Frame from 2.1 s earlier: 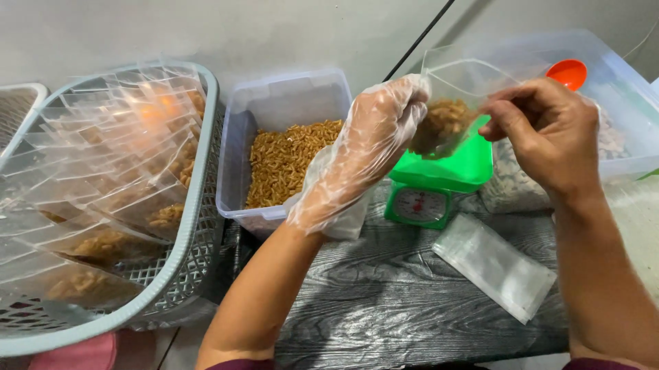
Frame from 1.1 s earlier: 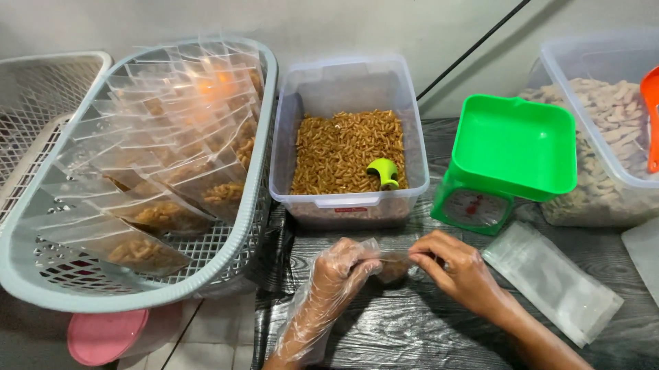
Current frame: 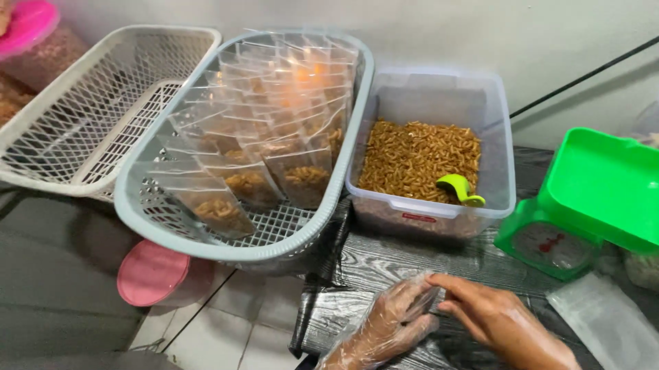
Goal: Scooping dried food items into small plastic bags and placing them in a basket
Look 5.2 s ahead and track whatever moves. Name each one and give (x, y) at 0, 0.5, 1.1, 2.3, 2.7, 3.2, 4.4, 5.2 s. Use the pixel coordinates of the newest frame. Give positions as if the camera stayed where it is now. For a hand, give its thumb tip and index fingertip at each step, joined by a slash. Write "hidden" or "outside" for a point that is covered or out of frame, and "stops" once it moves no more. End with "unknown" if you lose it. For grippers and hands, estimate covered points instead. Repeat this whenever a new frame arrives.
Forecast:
clear zip bag of brown snacks: (432, 299) (380, 217) (262, 203) (271, 191) stops
clear zip bag for brown snacks: hidden hidden hidden (599, 335) (606, 333) (537, 312) (477, 306) (470, 305)
left hand: (432, 319)/(431, 281) (345, 240)/(343, 210) (266, 210)/(258, 210) (463, 306)/(470, 291) (473, 320)/(481, 309) (514, 348)/(490, 259) (475, 356)/(481, 267) (466, 355)/(465, 259)
right hand: (443, 311)/(432, 281) (417, 197)/(429, 191) (247, 175)/(255, 172) (577, 356)/(634, 309) (582, 356)/(631, 304) (511, 356)/(551, 282) (477, 317)/(481, 302) (471, 324)/(455, 310)

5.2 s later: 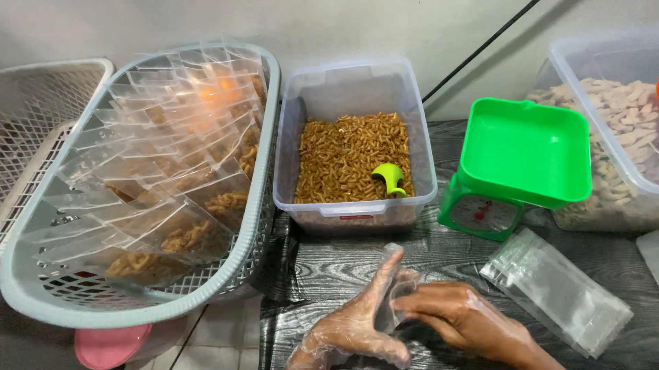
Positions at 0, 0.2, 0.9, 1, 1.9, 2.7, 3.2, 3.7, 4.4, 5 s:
clear zip bag for brown snacks: (404, 300) (400, 302) (392, 295) (386, 293) (319, 136) (332, 148) stops
lime green plastic spoon: (391, 179) (391, 179) (391, 179) (391, 179) (383, 174) (382, 169) (396, 159) (426, 136) (396, 122) (400, 129)
left hand: (399, 357)/(394, 254) (385, 366)/(390, 265) (402, 347)/(384, 255) (407, 327)/(388, 251) (358, 135)/(286, 76) (348, 164)/(328, 125) (349, 161)/(322, 120) (346, 157)/(316, 114) (351, 159)/(323, 118) (344, 155)/(313, 100)
right hand: (408, 318)/(392, 308) (429, 302)/(416, 300) (396, 309)/(378, 285) (382, 313)/(369, 291) (376, 185)/(374, 180) (393, 140)/(380, 153) (439, 129)/(422, 135) (502, 116)/(485, 119) (455, 123)/(446, 119) (439, 150)/(432, 141)

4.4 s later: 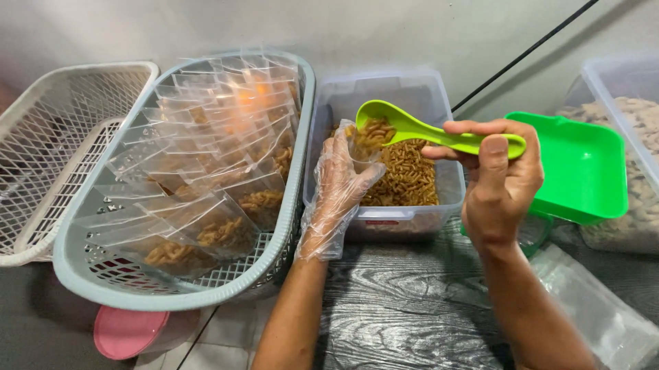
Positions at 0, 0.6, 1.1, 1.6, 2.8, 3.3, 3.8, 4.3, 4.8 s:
lime green plastic spoon: (432, 134) (436, 140) (412, 174) (413, 181) (459, 116) (429, 135) (434, 139) (400, 172) (417, 174)
left hand: (381, 168)/(355, 127) (374, 163)/(348, 110) (381, 170)/(349, 119) (388, 171)/(355, 124) (383, 172)/(357, 128) (385, 172)/(359, 125) (382, 170)/(354, 128) stops
right hand: (497, 136)/(485, 133) (479, 162)/(470, 153) (415, 158)/(408, 158) (433, 152)/(421, 160) (551, 96)/(531, 96) (490, 134)/(477, 134) (486, 151)/(477, 148) (412, 147)/(404, 152) (448, 139)/(439, 143)

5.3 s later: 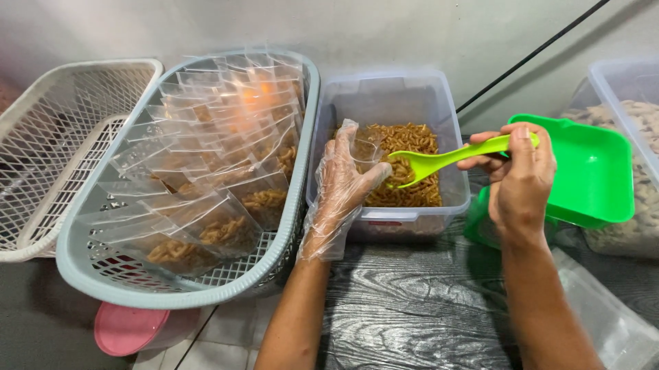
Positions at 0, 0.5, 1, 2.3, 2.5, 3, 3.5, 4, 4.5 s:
lime green plastic spoon: (453, 156) (463, 122) (435, 138) (415, 181) (412, 177) (436, 159) (467, 122) (430, 140) (444, 136)
right hand: (519, 130)/(507, 134) (555, 111)/(541, 108) (488, 143)/(483, 135) (435, 150)/(429, 150) (437, 147)/(432, 146) (490, 134)/(488, 129) (553, 107)/(552, 106) (471, 143)/(474, 135) (496, 141)/(497, 138)

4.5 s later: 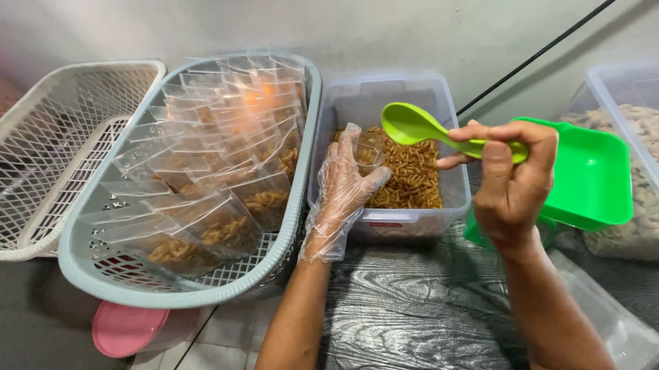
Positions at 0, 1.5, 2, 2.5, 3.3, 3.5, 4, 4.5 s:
clear zip bag for brown snacks: (369, 155) (369, 155) (371, 157) (371, 154) (368, 141) (394, 161) (405, 268) (400, 279)
lime green plastic spoon: (445, 136) (461, 154) (445, 136) (437, 142) (429, 191) (442, 192) stops
left hand: (385, 173)/(359, 131) (385, 173)/(359, 131) (389, 176)/(362, 131) (383, 175)/(361, 131) (399, 125)/(347, 79) (438, 160)/(387, 95) (429, 276)/(393, 235) (413, 304)/(387, 247)
right hand: (496, 141)/(497, 138) (533, 130)/(532, 130) (505, 132)/(505, 128) (482, 169)/(485, 164) (434, 205)/(434, 191) (461, 211)/(461, 200) (423, 285)/(418, 265) (405, 296)/(419, 298)

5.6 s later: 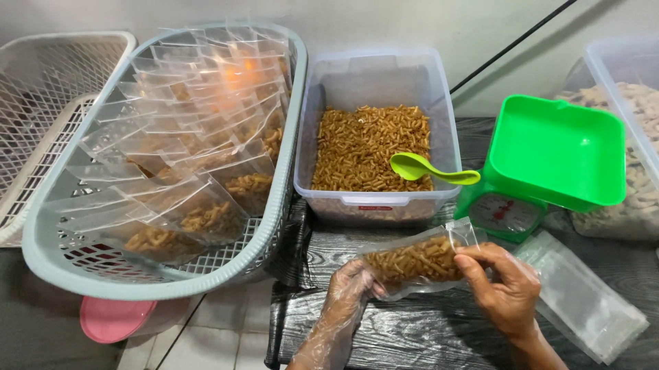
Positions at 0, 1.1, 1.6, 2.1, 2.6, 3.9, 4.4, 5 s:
clear zip bag for brown snacks: (420, 261) (435, 275) (432, 279) (428, 271) (428, 274) (431, 272) (428, 276) (410, 261)
left hand: (371, 271)/(374, 278) (370, 285)/(374, 286) (382, 273)/(377, 266) (374, 270)/(380, 274) (373, 274)/(379, 260) (386, 280)/(384, 263) (379, 274)/(385, 265) (383, 278)/(372, 244)
right hand: (461, 256)/(463, 255) (498, 266)/(499, 262) (484, 283)/(487, 281) (468, 278)/(471, 278) (473, 277)/(476, 276) (476, 271)/(482, 270) (469, 275)/(475, 275) (424, 268)/(425, 259)

